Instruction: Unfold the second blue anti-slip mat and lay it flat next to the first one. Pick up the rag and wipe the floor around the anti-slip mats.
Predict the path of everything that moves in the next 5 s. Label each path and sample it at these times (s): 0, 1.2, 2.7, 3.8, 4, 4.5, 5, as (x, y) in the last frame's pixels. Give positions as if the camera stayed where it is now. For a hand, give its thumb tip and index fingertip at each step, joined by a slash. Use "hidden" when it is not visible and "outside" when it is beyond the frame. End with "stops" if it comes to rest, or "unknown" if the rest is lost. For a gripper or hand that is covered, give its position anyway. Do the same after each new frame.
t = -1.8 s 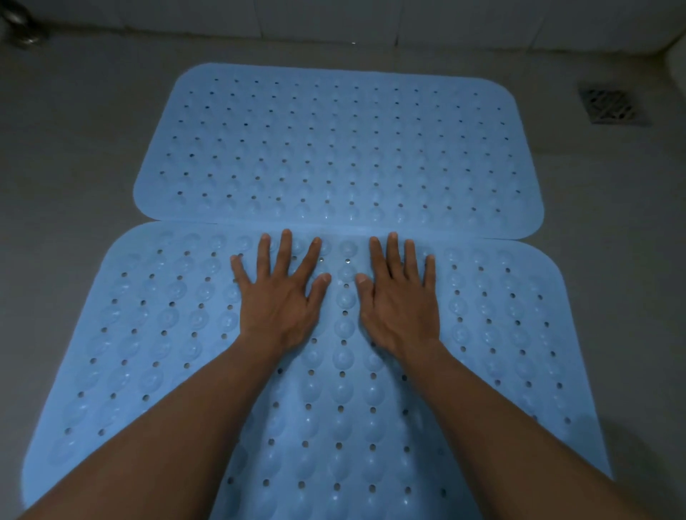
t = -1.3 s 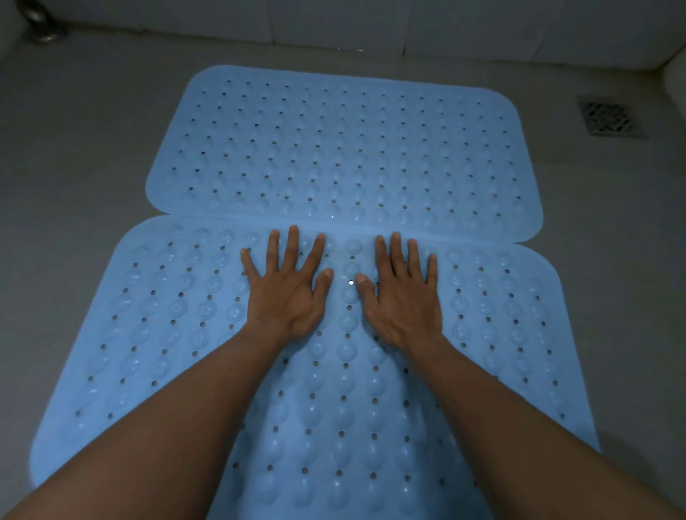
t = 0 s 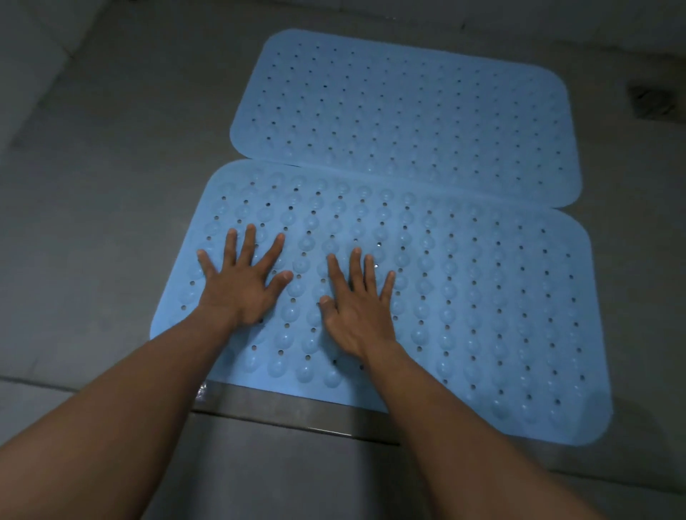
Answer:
left hand: (289, 269)/(278, 233) (473, 318)/(464, 277) unknown
right hand: (326, 294)/(335, 253) (503, 320)/(510, 287) unknown

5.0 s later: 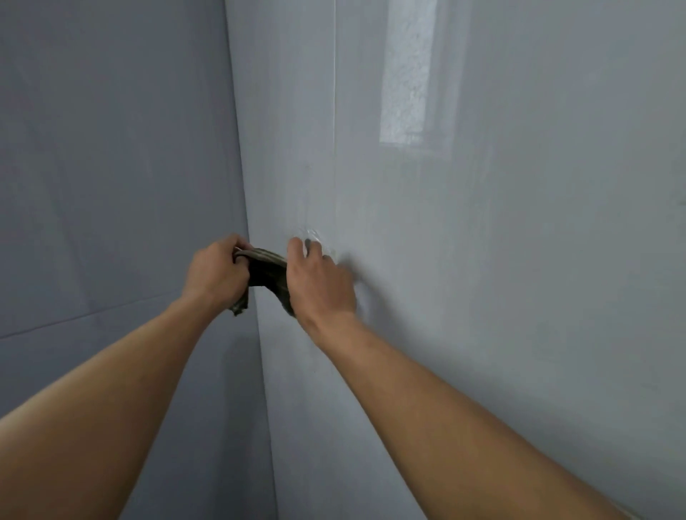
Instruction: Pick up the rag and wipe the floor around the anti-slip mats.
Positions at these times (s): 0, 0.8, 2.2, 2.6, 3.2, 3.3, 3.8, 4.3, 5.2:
dark green plaid rag: (268, 274) outside outside outside outside outside outside outside outside
left hand: (237, 256)/(252, 254) outside outside outside outside outside outside outside outside
right hand: (299, 282)/(298, 245) outside outside outside outside outside outside outside outside

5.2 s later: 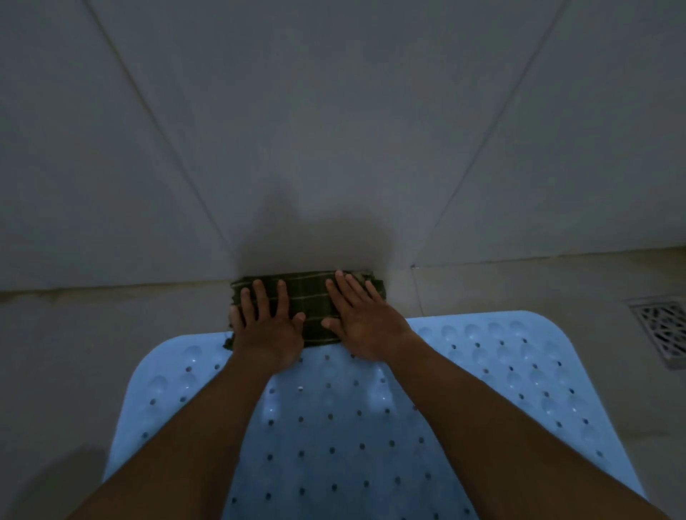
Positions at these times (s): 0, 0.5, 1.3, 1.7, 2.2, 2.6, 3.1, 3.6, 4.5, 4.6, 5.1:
dark green plaid rag: (310, 307) (433, 297) (523, 298) (527, 301) (615, 352) (621, 358) (627, 361) outside outside outside outside
left hand: (300, 309)/(279, 278) (432, 301)/(405, 271) (520, 300)/(495, 269) (524, 302)/(501, 268) (609, 347)/(600, 305) (620, 355)/(609, 311) (620, 354)/(604, 312) outside/(659, 389) outside/(674, 424) outside outside
right hand: (322, 315)/(331, 278) (458, 301)/(454, 270) (550, 308)/(550, 271) (551, 312)/(552, 276) (632, 379)/(647, 348) (641, 383)/(658, 354) (650, 387)/(654, 350) outside outside outside outside

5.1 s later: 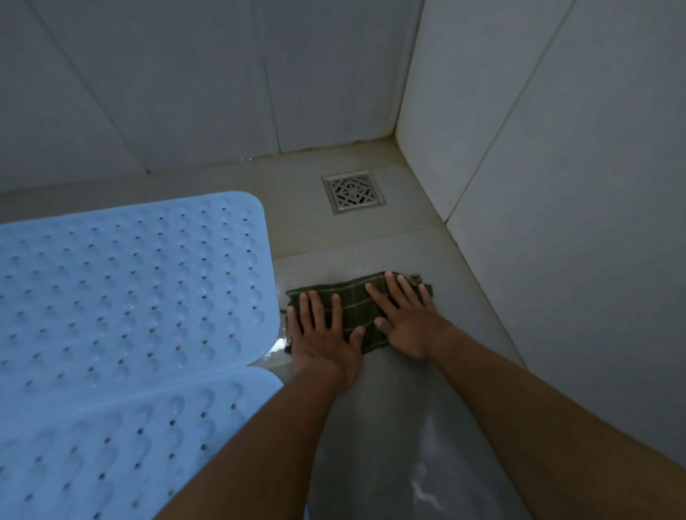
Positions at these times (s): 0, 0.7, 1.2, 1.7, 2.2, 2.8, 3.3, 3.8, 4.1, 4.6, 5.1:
dark green plaid rag: (356, 312) (382, 378) (403, 446) (399, 445) (416, 512) outside outside outside outside outside outside
left hand: (360, 323)/(332, 291) (387, 392)/(354, 352) (408, 464)/(369, 416) (406, 465)/(368, 416) outside/(381, 488) outside outside outside outside outside outside
right hand: (375, 315)/(367, 282) (401, 381)/(391, 340) (426, 454)/(414, 404) (423, 447)/(411, 400) (436, 513)/(424, 455) outside outside outside outside outside outside

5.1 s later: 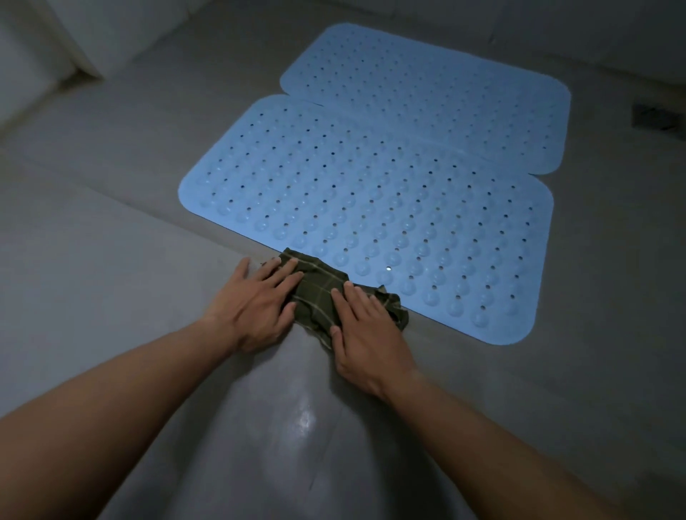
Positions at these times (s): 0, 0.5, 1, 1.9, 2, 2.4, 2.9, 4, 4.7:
dark green plaid rag: (322, 296) (240, 257) (183, 231) (121, 187) (122, 185) (140, 139) (158, 126) (233, 68) (254, 49)
left hand: (298, 301)/(298, 269) (215, 259)/(220, 224) (166, 221)/(166, 197) (117, 177)/(103, 152) (117, 175)/(103, 152) (131, 132)/(119, 112) (146, 119)/(151, 102) (222, 61)/(223, 48) (245, 43)/(245, 30)
right hand: (335, 323)/(337, 286) (245, 282)/(253, 247) (185, 250)/(196, 223) (117, 206)/(137, 199) (116, 208)/(136, 200) (139, 148)/(150, 124) (158, 133)/(182, 114) (232, 69)/(253, 58) (252, 49)/(271, 38)

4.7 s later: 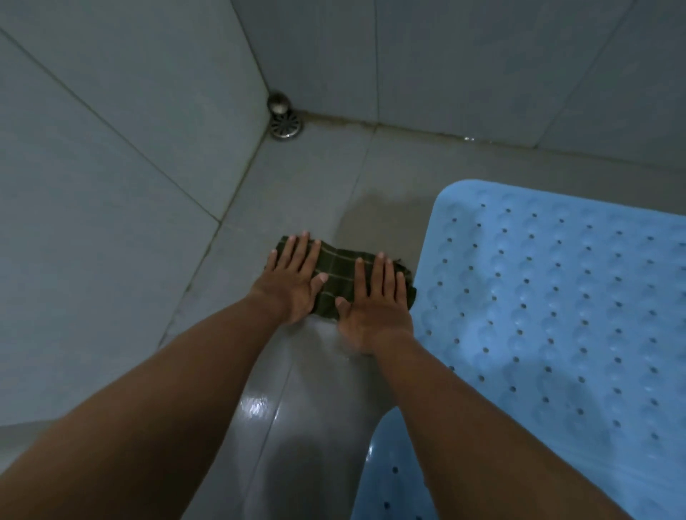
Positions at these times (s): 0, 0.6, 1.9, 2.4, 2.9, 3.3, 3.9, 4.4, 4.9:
dark green plaid rag: (339, 280) (364, 199) (390, 147) outside hidden hidden hidden hidden hidden
left hand: (322, 271)/(313, 238) (355, 188)/(352, 161) (355, 114)/(357, 104) outside unknown
right hand: (340, 293)/(362, 255) (365, 206)/(391, 179) (425, 135)/(428, 131) outside unknown

